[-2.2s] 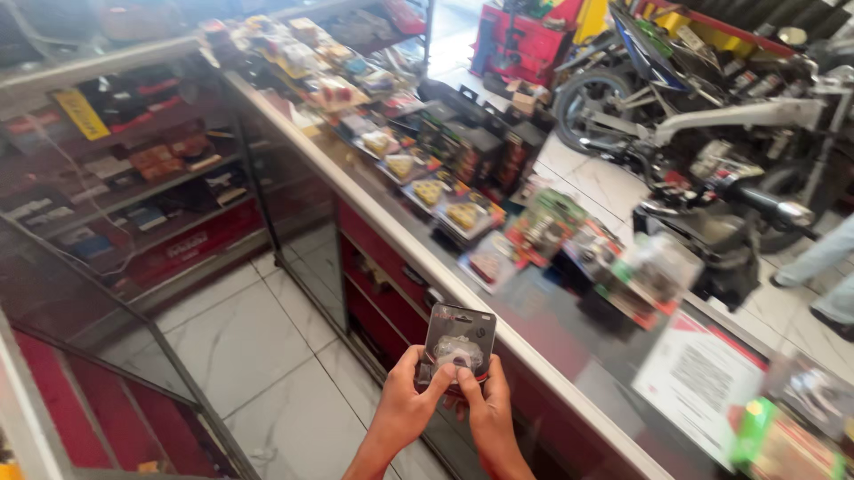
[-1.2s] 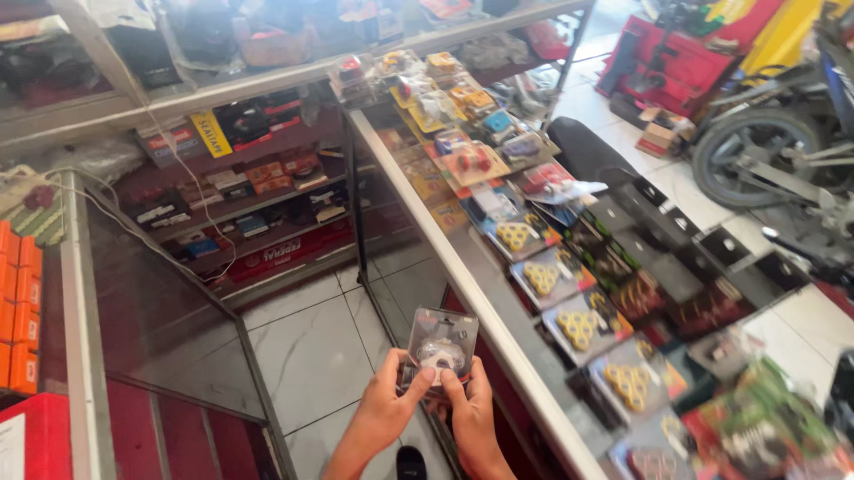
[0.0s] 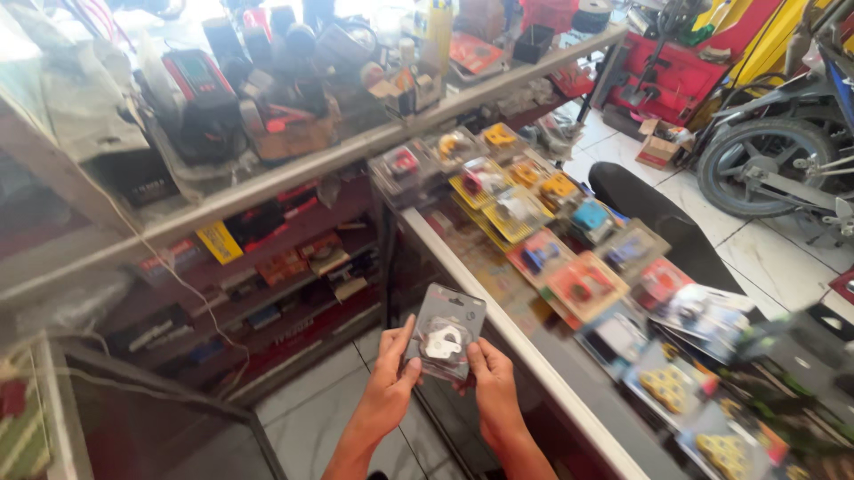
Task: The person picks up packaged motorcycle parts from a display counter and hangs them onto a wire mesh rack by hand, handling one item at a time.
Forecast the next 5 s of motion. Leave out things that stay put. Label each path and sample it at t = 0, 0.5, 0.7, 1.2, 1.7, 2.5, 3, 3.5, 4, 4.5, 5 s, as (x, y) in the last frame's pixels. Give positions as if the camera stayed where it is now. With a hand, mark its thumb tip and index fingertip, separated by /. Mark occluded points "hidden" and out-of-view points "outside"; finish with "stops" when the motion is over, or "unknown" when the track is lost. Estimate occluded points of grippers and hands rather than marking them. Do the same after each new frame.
grey blister pack with silver part: (444, 336) (423, 280) (422, 259) (422, 210) (415, 185) (418, 170) (416, 170) (407, 164) (358, 164) hidden hidden
left hand: (418, 359)/(415, 318) (390, 291)/(399, 272) (389, 263)/(397, 248) (392, 209)/(402, 201) (393, 193)/(392, 188) (389, 181)/(395, 185) (388, 183)/(391, 189) (386, 202)/(388, 210) (378, 266)/(390, 262) (369, 364)/(400, 360) outside
right hand: (471, 344)/(453, 347) (444, 291)/(429, 298) (441, 273)/(429, 285) (419, 232)/(435, 222) (401, 200)/(441, 189) (403, 190)/(431, 177) (403, 190)/(429, 178) (394, 192)/(423, 180) (387, 269)/(404, 261) (364, 392)/(387, 398) outside

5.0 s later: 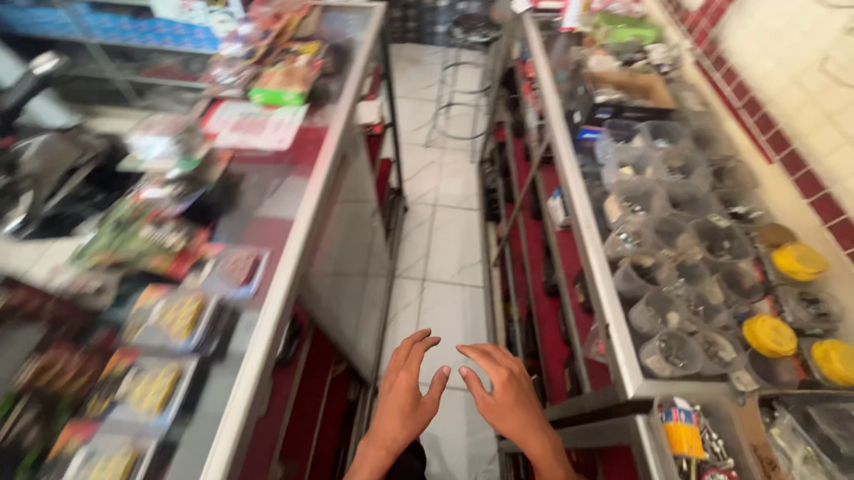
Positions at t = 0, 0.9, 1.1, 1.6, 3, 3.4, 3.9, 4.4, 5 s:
left hand: (446, 369)/(435, 340) (516, 190)/(515, 176) (523, 150)/(523, 137) (529, 100)/(532, 86) outside outside outside outside outside
right hand: (462, 370)/(460, 348) (531, 185)/(531, 179) (536, 146)/(538, 139) (542, 89)/(544, 85) outside outside outside outside outside

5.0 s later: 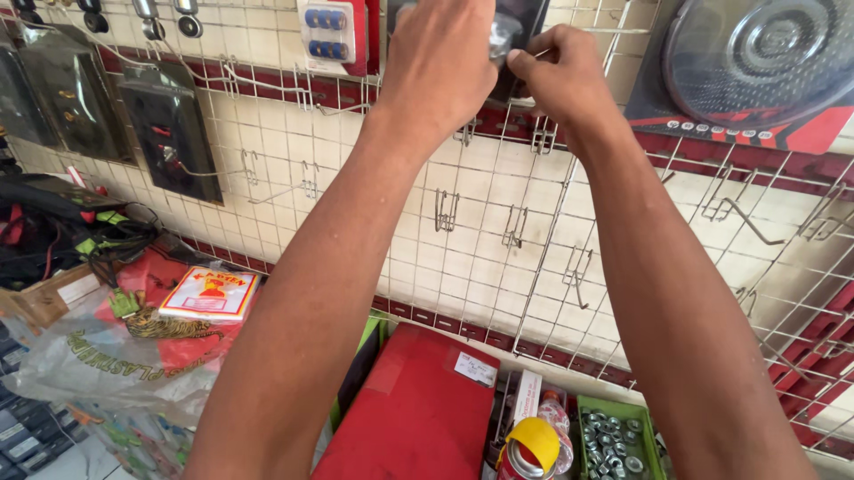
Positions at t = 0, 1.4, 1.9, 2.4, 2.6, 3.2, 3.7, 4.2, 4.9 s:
grey blister pack with yellow and silver part: (504, 37) (494, 61) (413, 245) (401, 435) (413, 479) outside outside hidden hidden
left hand: (483, 48)/outside (443, 40)/(445, 55) (409, 266)/(391, 237) (394, 464)/(377, 418) outside/(388, 451) outside outside unknown
right hand: (511, 55)/(523, 57) (540, 24)/(521, 36) (454, 245)/(443, 252) (415, 460)/(417, 416) (416, 478)/(422, 446) outside outside unknown

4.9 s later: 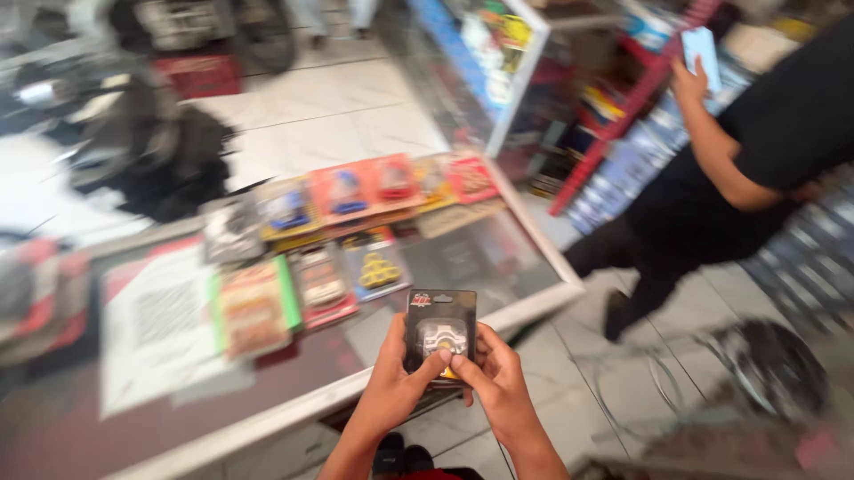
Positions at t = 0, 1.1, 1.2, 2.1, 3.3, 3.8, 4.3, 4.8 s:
grey blister pack with yellow and silver part: (440, 339) outside outside hidden hidden hidden hidden hidden
left hand: (445, 352)/(435, 323) outside outside outside unknown
right hand: (455, 356)/(452, 329) outside outside outside unknown

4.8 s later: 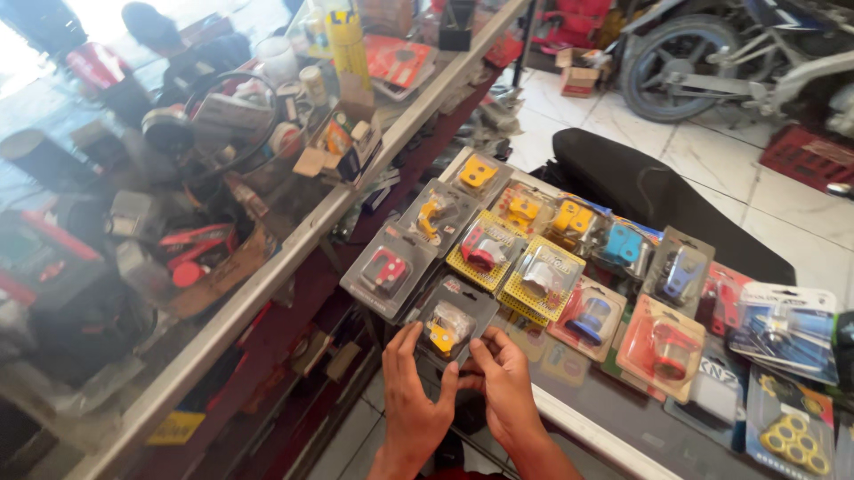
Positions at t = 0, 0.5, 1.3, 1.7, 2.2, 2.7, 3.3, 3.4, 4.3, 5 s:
grey blister pack with yellow and silver part: (451, 323) (431, 262) (391, 240) (391, 240) hidden hidden hidden hidden hidden hidden
left hand: (453, 366)/(417, 324) (456, 345)/(430, 300) (446, 369)/(442, 340) (461, 413)/(474, 379) outside outside unknown
right hand: (474, 343)/(468, 335) (473, 307)/(476, 309) (492, 341)/(496, 335) (494, 426)/(496, 418) outside outside outside outside unknown

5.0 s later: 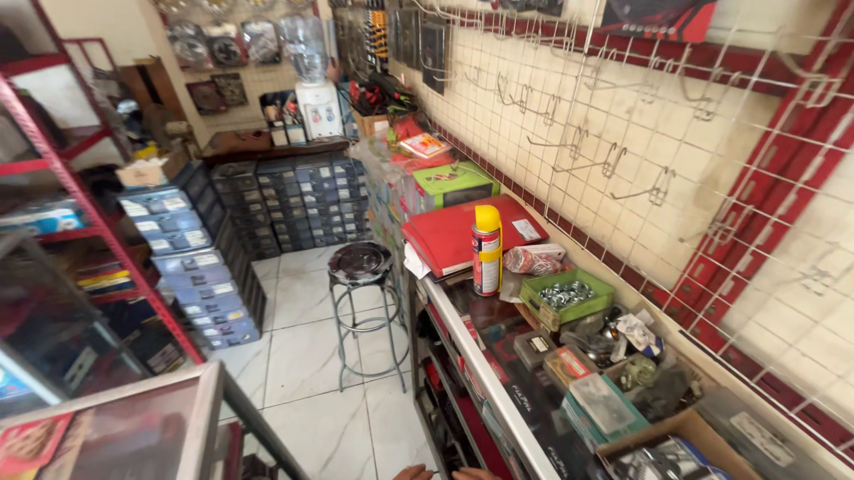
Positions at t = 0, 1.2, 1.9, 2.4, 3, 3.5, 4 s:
left hand: (443, 466)/(440, 447) (400, 247)/(397, 224) (441, 73)/(443, 50) (489, 0)/outside (494, 4)/outside (491, 6)/outside outside
right hand: (452, 475)/(447, 454) (406, 226)/(410, 210) (466, 24)/(470, 10) outside outside outside outside

